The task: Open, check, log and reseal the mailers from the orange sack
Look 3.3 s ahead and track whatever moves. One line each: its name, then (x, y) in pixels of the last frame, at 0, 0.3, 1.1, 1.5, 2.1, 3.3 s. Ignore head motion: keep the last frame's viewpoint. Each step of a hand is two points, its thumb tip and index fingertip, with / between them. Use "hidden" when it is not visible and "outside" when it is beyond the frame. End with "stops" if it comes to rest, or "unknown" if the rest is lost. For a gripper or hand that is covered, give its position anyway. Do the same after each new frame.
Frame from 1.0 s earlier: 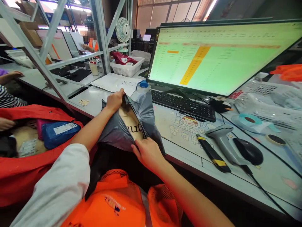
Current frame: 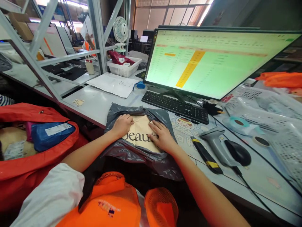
beige 'beauty' printed bag: (140, 133) (147, 134) (138, 133) (138, 132) (150, 128) (153, 126)
black and yellow utility knife: (207, 156) (200, 144) (151, 132) (146, 129) (194, 144) (203, 156)
left hand: (132, 122)/(131, 124) (132, 119)/(130, 123) (131, 126)/(131, 123) (132, 123)/(131, 126) (140, 123)/(137, 122) unknown
right hand: (147, 134)/(147, 124) (196, 142)/(200, 137) (151, 134)/(148, 129) (148, 132)/(145, 126) (192, 142)/(195, 138) (147, 136)/(142, 132)

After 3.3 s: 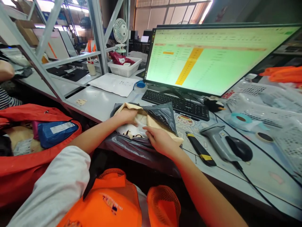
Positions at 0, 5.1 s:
translucent white product packet: (133, 128) (146, 128)
grey barcode scanner: (219, 141) (164, 128)
right hand: (147, 132)/(142, 128) (163, 137)/(166, 138)

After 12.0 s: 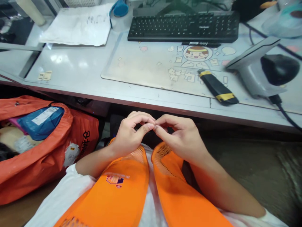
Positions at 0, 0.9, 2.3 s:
left hand: (155, 124)/(154, 127) (162, 1)/(162, 6) unknown
right hand: (154, 125)/(153, 130) (162, 20)/(160, 31) unknown

